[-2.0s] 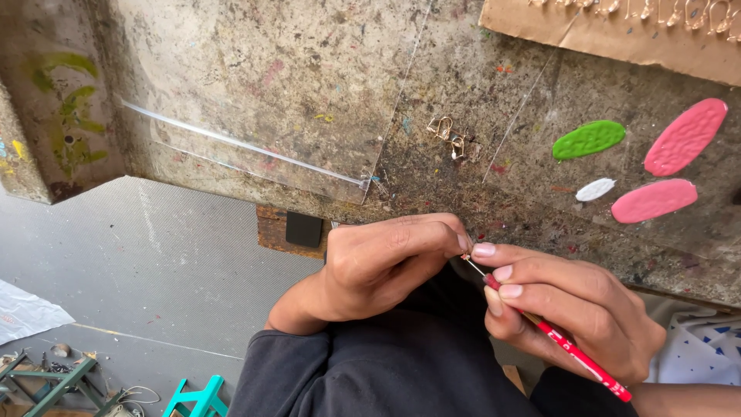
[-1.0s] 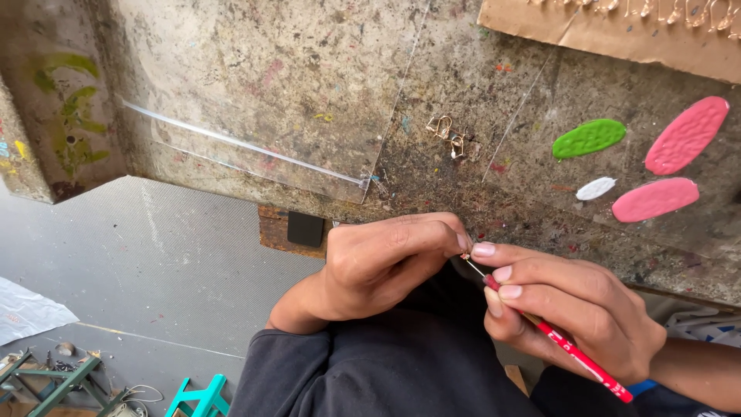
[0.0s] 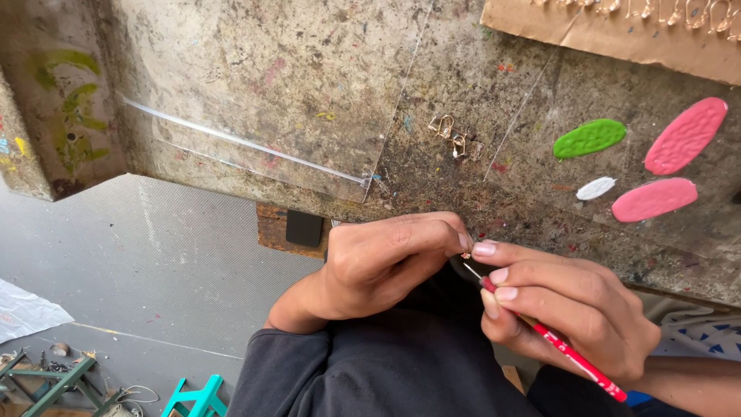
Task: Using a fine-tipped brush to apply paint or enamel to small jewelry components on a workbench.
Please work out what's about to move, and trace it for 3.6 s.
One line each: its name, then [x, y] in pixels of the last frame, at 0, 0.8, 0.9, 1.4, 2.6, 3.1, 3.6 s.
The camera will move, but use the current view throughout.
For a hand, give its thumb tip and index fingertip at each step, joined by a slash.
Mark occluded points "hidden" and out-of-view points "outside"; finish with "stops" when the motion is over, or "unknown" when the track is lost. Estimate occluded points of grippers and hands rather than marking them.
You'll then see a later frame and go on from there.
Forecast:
red fine-tipped paintbrush: [545, 332] outside outside outside [569, 309] stops
right hand: [489, 302]/[510, 296] outside outside outside [499, 263]/[509, 281] stops

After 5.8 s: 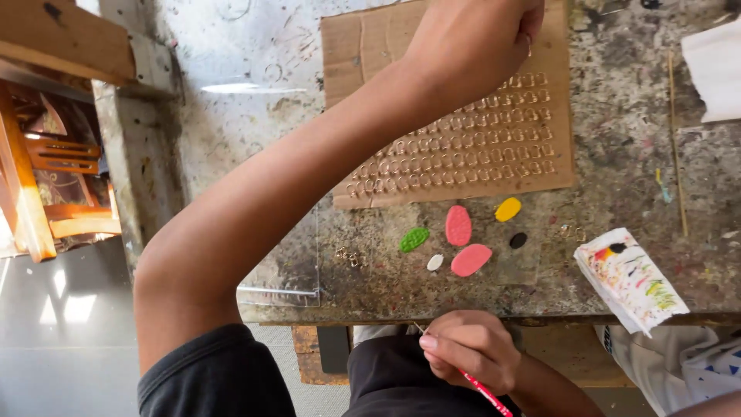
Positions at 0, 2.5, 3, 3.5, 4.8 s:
red fine-tipped paintbrush: [469, 376] [451, 364] [451, 362] [452, 365] [456, 371]
right hand: [429, 353]/[426, 338] [423, 339]/[414, 328] [425, 340]/[410, 326] [426, 343]/[415, 332] [432, 353]/[425, 339]

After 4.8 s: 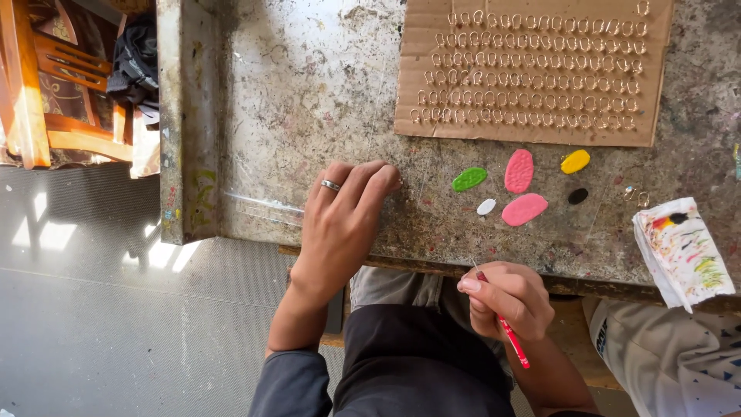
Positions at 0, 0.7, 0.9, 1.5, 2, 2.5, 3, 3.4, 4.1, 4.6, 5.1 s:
red fine-tipped paintbrush: [501, 317] [505, 314] [519, 313] outside [697, 289] [648, 293] [595, 298] [581, 295] [570, 223] [568, 224] [536, 282]
small gold earring hook: hidden [394, 181] [400, 183] [415, 203] [420, 222] [404, 226] [417, 242] [424, 240] [427, 252] [422, 251] [423, 245]
small gold earring hook: hidden hidden hidden hidden [423, 229] [413, 225] [429, 240] [422, 221] [415, 215] stops
left hand: [386, 180]/[393, 175] [388, 185]/[393, 183] [396, 188]/[394, 185] [405, 203]/[405, 205] [418, 220]/[413, 230] [398, 230]/[395, 229] [411, 251]/[410, 254] [416, 245]/[417, 239] [417, 253]/[416, 254] [412, 248]/[411, 252] [410, 245]/[409, 248]
right hand: [477, 297]/[470, 284] [478, 292]/[469, 280] [507, 316]/[486, 278] [740, 276]/outside [726, 260]/[713, 233] outside/[701, 282] [562, 272]/[569, 258] [556, 267]/[558, 255] [548, 197]/[558, 208] [548, 198]/[556, 208] [498, 260]/[502, 261]

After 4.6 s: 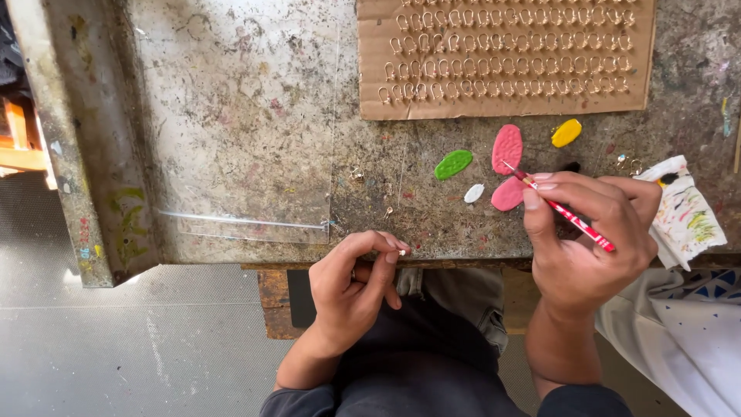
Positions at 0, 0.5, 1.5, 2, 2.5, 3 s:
red fine-tipped paintbrush: [558, 207] [531, 277] [483, 286] [481, 285] [474, 286] [472, 288]
right hand: [534, 180]/[544, 190] [488, 255]/[492, 256] [436, 268]/[450, 270] [435, 267]/[448, 272] [427, 271]/[439, 272] [427, 273]/[436, 274]

